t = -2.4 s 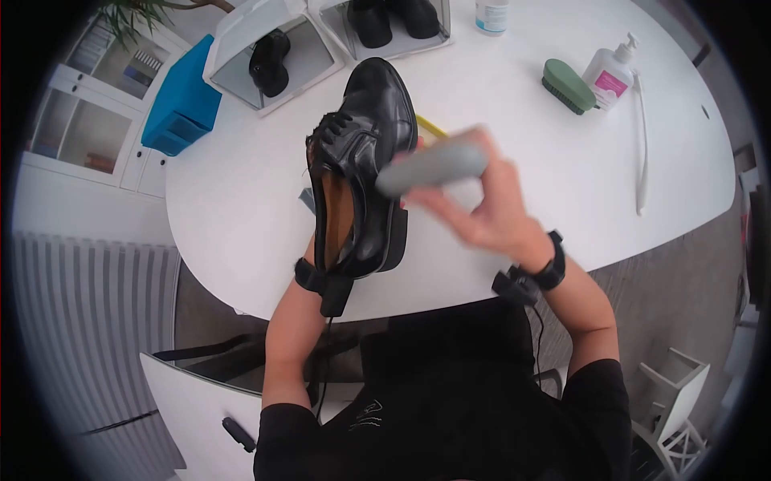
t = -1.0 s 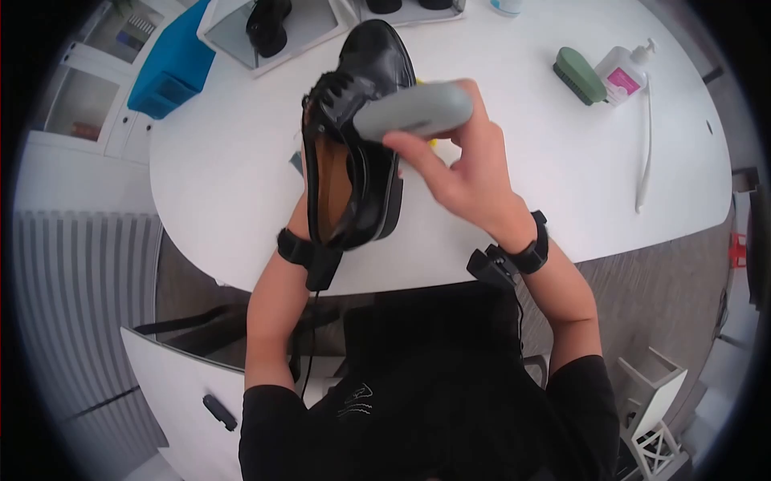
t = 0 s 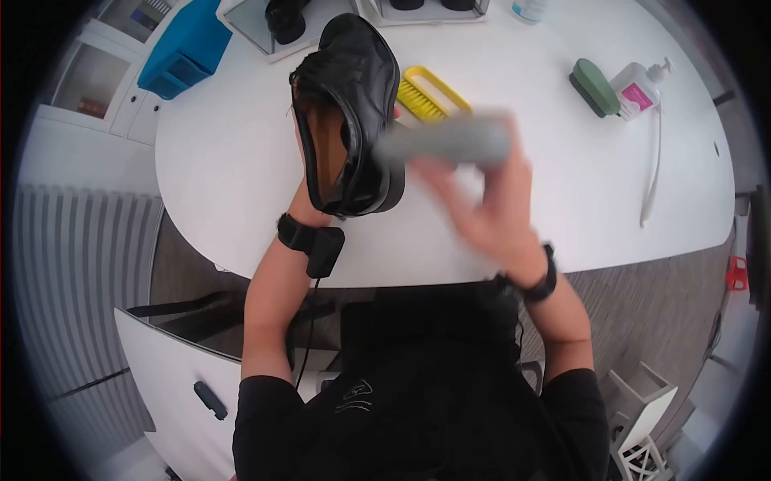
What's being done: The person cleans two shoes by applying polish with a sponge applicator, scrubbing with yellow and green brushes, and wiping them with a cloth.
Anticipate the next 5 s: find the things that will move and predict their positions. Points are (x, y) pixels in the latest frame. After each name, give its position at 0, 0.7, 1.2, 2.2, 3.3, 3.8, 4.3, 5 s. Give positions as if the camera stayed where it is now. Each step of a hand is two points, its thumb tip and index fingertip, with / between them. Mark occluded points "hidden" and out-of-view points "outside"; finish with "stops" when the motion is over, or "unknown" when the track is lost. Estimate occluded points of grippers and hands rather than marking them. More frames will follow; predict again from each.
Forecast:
black leather lace-up shoe: (349, 113) (345, 113) (355, 103) (421, 131) (396, 123) (410, 137) (378, 128) (397, 126)
gray sponge polish applicator: (443, 142) (453, 116) (398, 250) (498, 24) (397, 233) (424, 14) (429, 261) (511, 74)
left hand: (338, 109)/(378, 91) (371, 110)/(378, 76) (294, 84)/(364, 64) (367, 92)/(425, 102) (334, 83)/(369, 73) (344, 84)/(374, 75) (324, 84)/(374, 86) (351, 86)/(408, 88)
right hand: (411, 171)/(437, 120) (425, 135)/(455, 94) (379, 269)/(386, 220) (480, 51)/(507, 21) (413, 224)/(369, 200) (420, 43)/(426, 1) (435, 264)/(394, 241) (508, 66)/(527, 56)

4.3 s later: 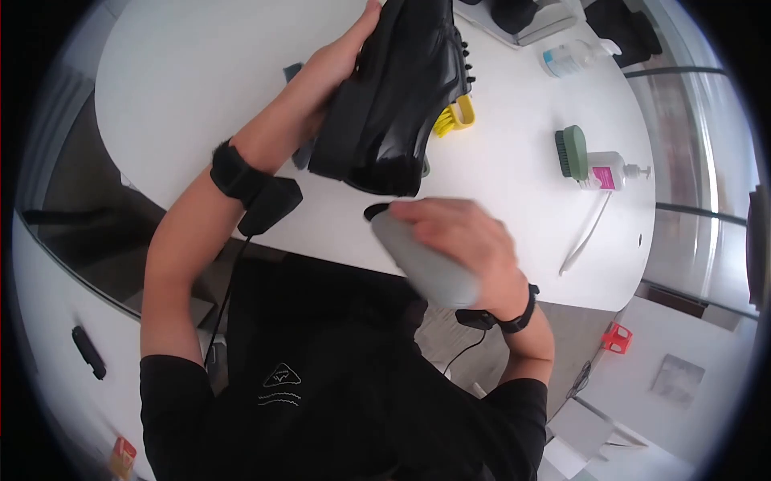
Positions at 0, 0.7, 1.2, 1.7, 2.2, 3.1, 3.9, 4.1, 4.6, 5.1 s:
black leather lace-up shoe: (395, 90) (433, 101) (397, 66) (375, 1) outside outside stops
black leather lace-up shoe: outside outside outside outside outside outside (343, 5) (339, 9) (357, 16) (406, 111)
gray sponge polish applicator: (422, 256) (520, 108) (529, 131) stops
blue-gray cloth: (294, 75) (294, 75) (294, 75) (294, 75) (294, 75) (294, 75) (294, 75) (328, 134) (392, 124) (499, 44)
left hand: (394, 18)/(430, 51) (414, 38)/(452, 72) (358, 9)/(430, 41) outside/(369, 4) (322, 29)/(339, 29) (334, 41)/(349, 40) outside/(360, 10) outside/(354, 7) (309, 26)/(348, 32) (404, 92)/(416, 102)
right hand: (420, 260)/(400, 224) (530, 103)/(542, 102) (472, 181)/(482, 129) (378, 88)/(414, 58) outside outside (318, 109)/(347, 72) (352, 154)/(370, 112) (418, 146)/(413, 122) (538, 102)/(539, 65)

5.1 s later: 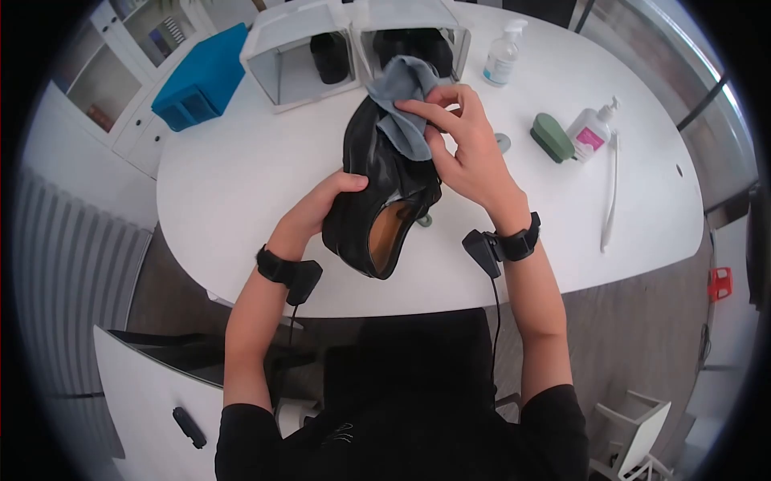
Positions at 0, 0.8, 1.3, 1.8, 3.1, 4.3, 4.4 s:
black leather lace-up shoe: (383, 186) (405, 190) (387, 195) (403, 187) (400, 201) (357, 161) (354, 169)
blue-gray cloth: (405, 106) (432, 86) (371, 107) (427, 78) (432, 94) (367, 127) (343, 143)
left hand: (361, 176)/(382, 177) (396, 218)/(393, 178) (386, 208)/(383, 185) (386, 218)/(392, 187) (365, 204)/(390, 209) (346, 171)/(361, 156) (328, 151)/(361, 147)
right hand: (436, 129)/(414, 107) (459, 92)/(454, 77) (406, 150)/(388, 116) (460, 108)/(457, 92) (471, 111)/(459, 96) (387, 178)/(382, 139) (385, 182)/(368, 150)

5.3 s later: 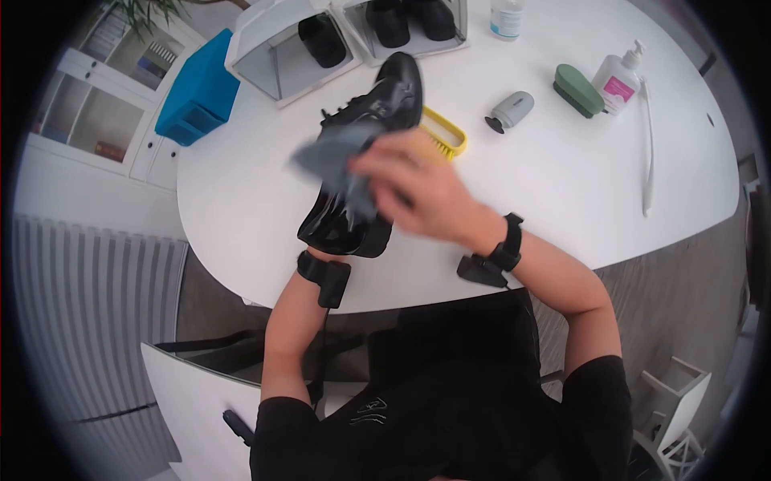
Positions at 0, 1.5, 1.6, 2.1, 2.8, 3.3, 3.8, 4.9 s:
black leather lace-up shoe: (367, 150) (316, 129) (307, 126) (372, 149) (298, 134) (320, 127) (392, 164) (400, 159)
blue-gray cloth: (337, 166) (355, 171) (348, 170) (331, 84) (351, 209) (343, 143) stops
long-handled green brush: (369, 154) (369, 154) (369, 154) (369, 154) (369, 154) (411, 161) (432, 103) (454, 84)
left hand: (377, 169)/(385, 144) (278, 143)/(307, 123) (273, 144)/(306, 120) (309, 139)/(356, 127) (249, 147)/(288, 115) (271, 138)/(316, 113) (358, 141)/(384, 149) (366, 144)/(385, 144)
right hand: (381, 182)/(356, 165) (359, 206)/(336, 201) (348, 203)/(330, 197) (318, 74)/(315, 65) (372, 218)/(351, 206) (423, 173)/(419, 147) (448, 120)/(445, 94) (470, 101)/(466, 71)

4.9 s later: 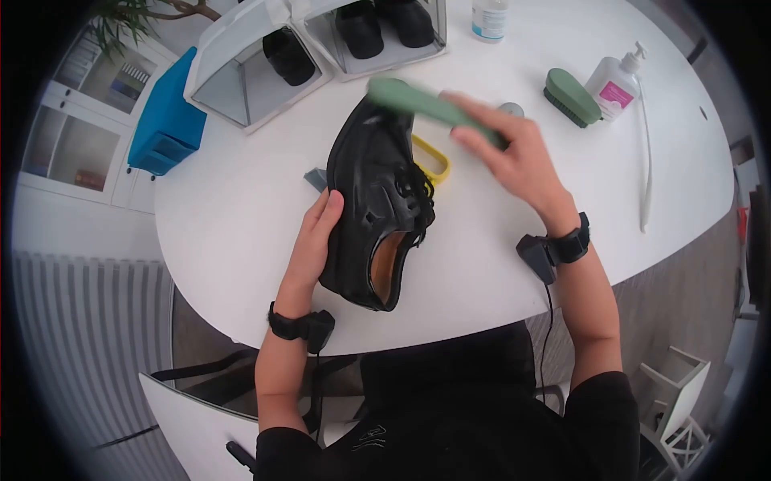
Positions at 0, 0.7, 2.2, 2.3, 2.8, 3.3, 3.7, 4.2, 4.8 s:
black leather lace-up shoe: (376, 198) (378, 198) (359, 195) (351, 193) (344, 189) (333, 189) (321, 188) (317, 191) (327, 192)
long-handled green brush: (434, 109) (477, 77) (428, 119) (410, 146) (435, 105) (451, 90) (421, 112) (400, 138) (376, 187)
left hand: (335, 188)/(359, 179) (319, 198)/(358, 192) (309, 199)/(358, 191) (300, 193)/(360, 190) (296, 189)/(365, 193) (296, 228)/(353, 218) (284, 216)/(335, 194) (293, 218)/(338, 188) (289, 191)/(351, 196)
right hand: (453, 132)/(447, 93) (483, 107)/(487, 83) (455, 135)/(451, 101) (433, 170)/(425, 138) (456, 132)/(457, 100) (462, 127)/(467, 102) (427, 145)/(439, 128) (416, 174)/(435, 165) (401, 214)/(413, 203)

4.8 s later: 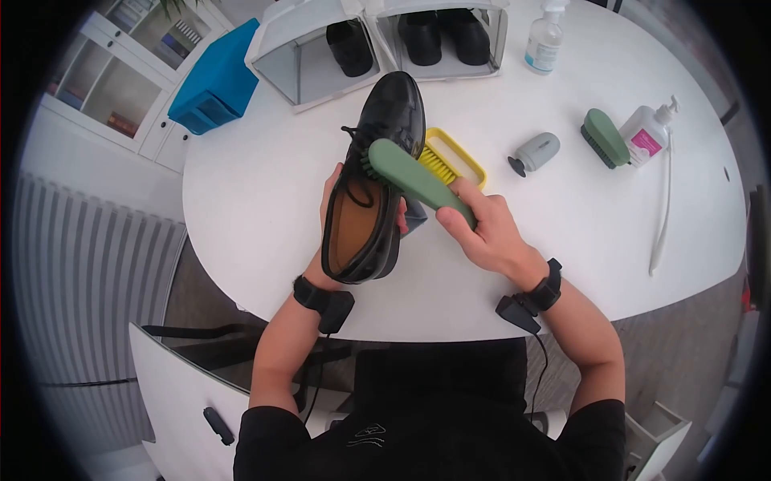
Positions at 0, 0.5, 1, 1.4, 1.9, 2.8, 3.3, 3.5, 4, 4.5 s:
black leather lace-up shoe: (372, 178) (360, 179) (355, 186) (361, 181) (370, 174) (370, 164) (354, 150) (366, 156) (380, 165) (361, 160)
long-handled green brush: (420, 182) (436, 159) (410, 192) (388, 256) (389, 265) (464, 135) (413, 188) (419, 170) (416, 162) (389, 214)
left hand: (336, 170)/(394, 186) (349, 183)/(394, 175) (372, 201)/(400, 182) (355, 186)/(389, 176) (346, 169)/(393, 177) (321, 158)/(381, 154) (321, 165)/(347, 145) (330, 177)/(354, 154) (334, 177)/(358, 153) (309, 162)/(331, 143)
right hand: (440, 211)/(451, 204) (439, 199)/(460, 192) (424, 221)/(446, 206) (403, 279)/(419, 252) (403, 284)/(417, 252) (462, 181)/(462, 190) (429, 229)/(432, 208) (435, 215)/(439, 197) (428, 206)/(435, 204) (406, 244)/(424, 236)

